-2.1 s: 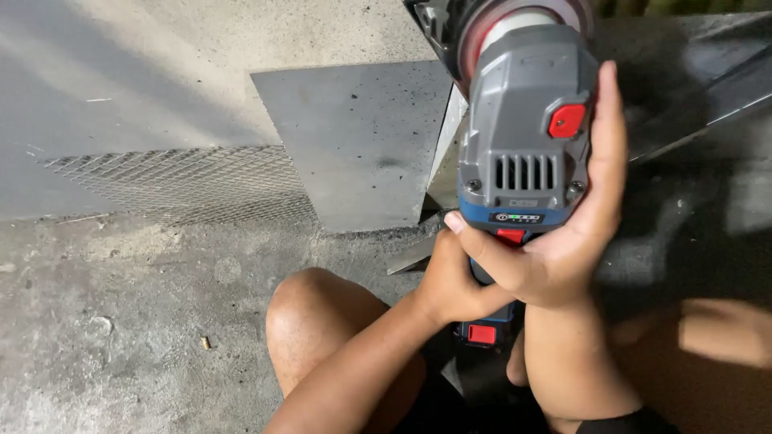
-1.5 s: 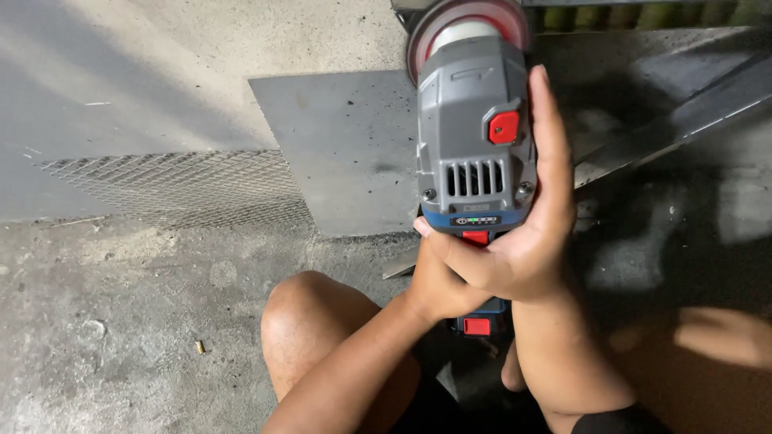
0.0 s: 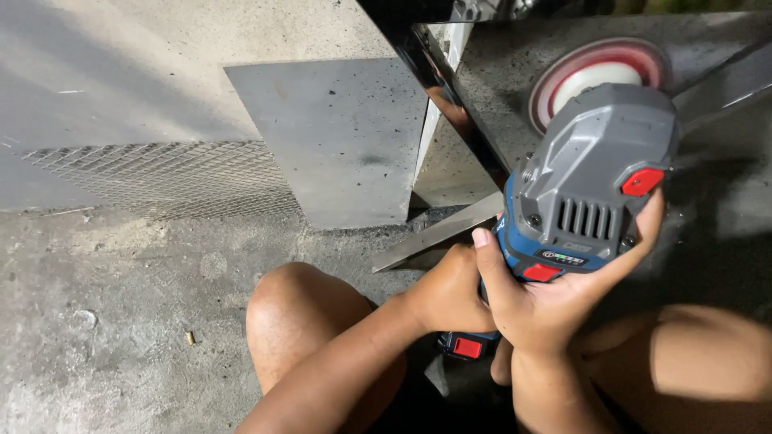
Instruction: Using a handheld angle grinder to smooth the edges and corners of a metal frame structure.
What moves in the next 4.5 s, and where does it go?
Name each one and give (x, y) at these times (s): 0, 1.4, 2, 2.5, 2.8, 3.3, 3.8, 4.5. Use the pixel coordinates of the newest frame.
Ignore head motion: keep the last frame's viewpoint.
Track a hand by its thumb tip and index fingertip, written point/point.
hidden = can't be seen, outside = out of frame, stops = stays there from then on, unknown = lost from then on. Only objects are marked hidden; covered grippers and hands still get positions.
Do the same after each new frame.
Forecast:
blue and gray cordless angle grinder: (555, 247) (525, 245) (555, 238) (533, 240) (495, 251) (463, 240) (441, 224) (499, 249)
left hand: (512, 296)/(505, 259) (523, 312)/(524, 273) (536, 339)/(529, 277) (534, 345)/(530, 296) (525, 329)/(523, 268) (509, 301)/(505, 244) (495, 291)/(490, 234) (510, 333)/(506, 276)
right hand: (490, 237)/(642, 193) (473, 245)/(586, 178) (511, 252)/(613, 161) (496, 270)/(592, 151) (459, 275)/(540, 167) (431, 265)/(499, 147) (403, 253)/(469, 119) (462, 271)/(540, 174)

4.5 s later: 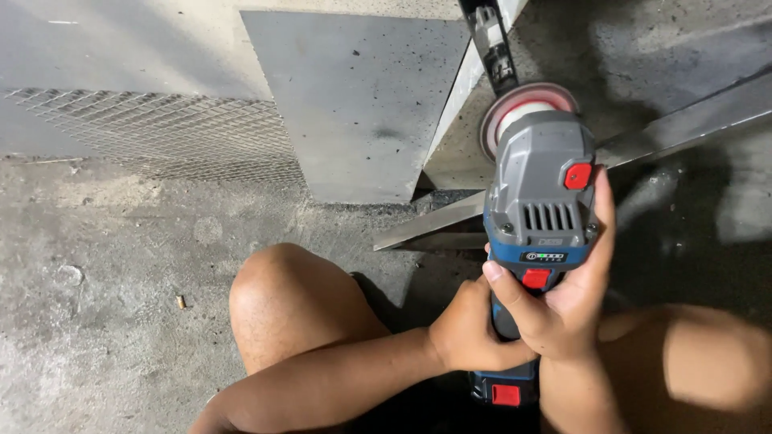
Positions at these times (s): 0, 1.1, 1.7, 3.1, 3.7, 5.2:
blue and gray cordless angle grinder: (533, 251) (560, 263) (571, 271) (537, 266) (527, 259) (539, 268)
left hand: (533, 339)/(533, 279) (532, 389)/(533, 317) (545, 396)/(552, 345) (516, 380)/(517, 314) (505, 368)/(504, 313) (525, 407)/(521, 309)
right hand: (495, 270)/(596, 175) (533, 285)/(623, 178) (555, 276)/(620, 190) (509, 280)/(606, 178) (492, 278)/(603, 183) (512, 290)/(610, 165)

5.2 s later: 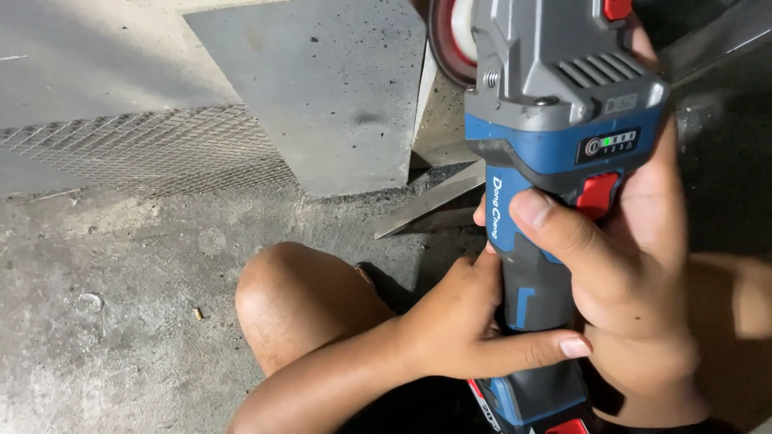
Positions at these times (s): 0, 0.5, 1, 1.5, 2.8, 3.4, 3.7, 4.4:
blue and gray cordless angle grinder: (555, 187) (559, 193) (553, 194) (571, 204) (527, 195) (536, 203) (521, 192) (546, 211)
left hand: (564, 351)/(542, 246) (566, 355)/(549, 281) (566, 348)/(553, 259) (573, 330)/(554, 299) (537, 316)/(526, 258) (540, 324)/(529, 269) (530, 312)/(523, 249) (545, 323)/(536, 263)
right hand: (527, 214)/(622, 37) (543, 213)/(612, 69) (604, 165)/(623, 48) (652, 172)/(618, 108) (580, 170)/(597, 78) (592, 183)/(604, 103) (571, 176)/(595, 83) (603, 193)/(610, 123)

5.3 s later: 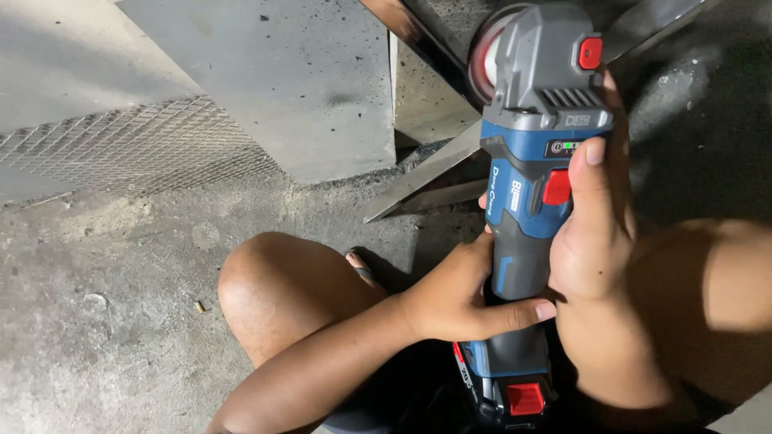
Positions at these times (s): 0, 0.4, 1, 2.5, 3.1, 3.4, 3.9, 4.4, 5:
blue and gray cordless angle grinder: (534, 183) (537, 189) (517, 188) (523, 196) (527, 189) (530, 185) (535, 188) (534, 191) (528, 196)
left hand: (540, 317)/(523, 260) (540, 318)/(531, 272) (527, 306)/(522, 244) (526, 303)/(516, 260) (530, 296)/(517, 240) (533, 300)/(527, 232) (538, 302)/(533, 244) (537, 297)/(536, 249) (534, 294)/(526, 238)
right hand: (590, 150)/(596, 73) (600, 162)/(600, 86) (573, 167)/(581, 78) (576, 180)/(584, 107) (581, 167)/(588, 105) (584, 159)/(588, 85) (584, 159)/(593, 92) (568, 172)/(594, 108) (563, 180)/(585, 119)

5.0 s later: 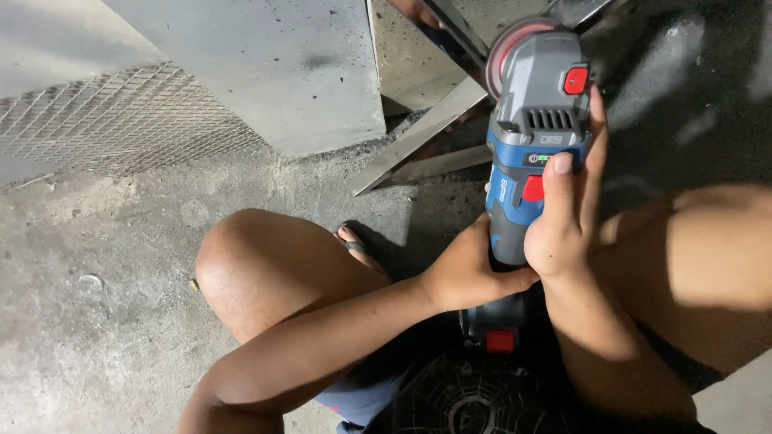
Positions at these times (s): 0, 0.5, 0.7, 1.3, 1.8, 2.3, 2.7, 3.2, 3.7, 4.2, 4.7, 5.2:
blue and gray cordless angle grinder: (523, 177) (520, 177) (513, 175) (511, 177) (554, 185) (540, 189) (538, 190) (532, 185) (531, 189) (517, 191) (508, 186) (531, 214)
left hand: (530, 279)/(522, 221) (526, 281)/(509, 226) (520, 278)/(502, 223) (515, 276)/(495, 220) (542, 277)/(484, 224) (547, 283)/(485, 221) (543, 281)/(488, 224) (539, 277)/(477, 215) (537, 280)/(479, 223) (526, 275)/(474, 231) (519, 270)/(473, 234) (511, 284)/(482, 230)
right hand: (560, 159)/(586, 90) (567, 161)/(585, 86) (561, 152)/(580, 69) (563, 160)/(581, 83) (597, 195)/(599, 117) (609, 154)/(528, 153) (607, 153)/(525, 154) (602, 149)/(518, 150) (596, 154)/(517, 159) (577, 159)/(508, 148) (559, 157)/(539, 122) (595, 257)/(617, 202)

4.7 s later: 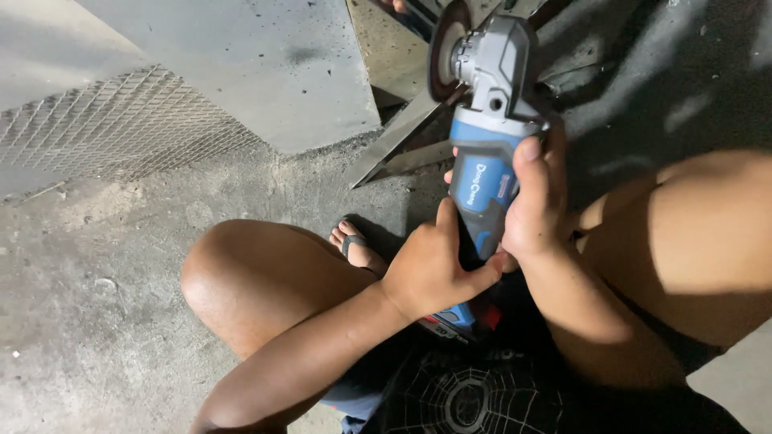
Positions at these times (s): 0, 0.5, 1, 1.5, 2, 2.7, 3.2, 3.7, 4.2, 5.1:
blue and gray cordless angle grinder: (485, 177) (515, 203) (525, 208) (528, 189) (480, 189) (491, 180) (491, 179) (481, 179) (476, 170) (477, 166)
left hand: (502, 263)/(455, 228) (497, 276)/(466, 221) (484, 273)/(472, 218) (504, 260)/(474, 215) (471, 264)/(435, 219) (490, 255)/(445, 209) (492, 254)/(446, 216) (485, 254)/(440, 219) (480, 249)/(430, 205) (476, 247)/(426, 206)
right hand: (530, 146)/(512, 108) (578, 246)/(600, 186) outside (516, 204)/(562, 153) (470, 178)/(526, 130) (488, 162)/(529, 128) (489, 164)/(517, 132) (479, 164)/(512, 131) (473, 154)/(515, 111) (468, 150)/(515, 96)

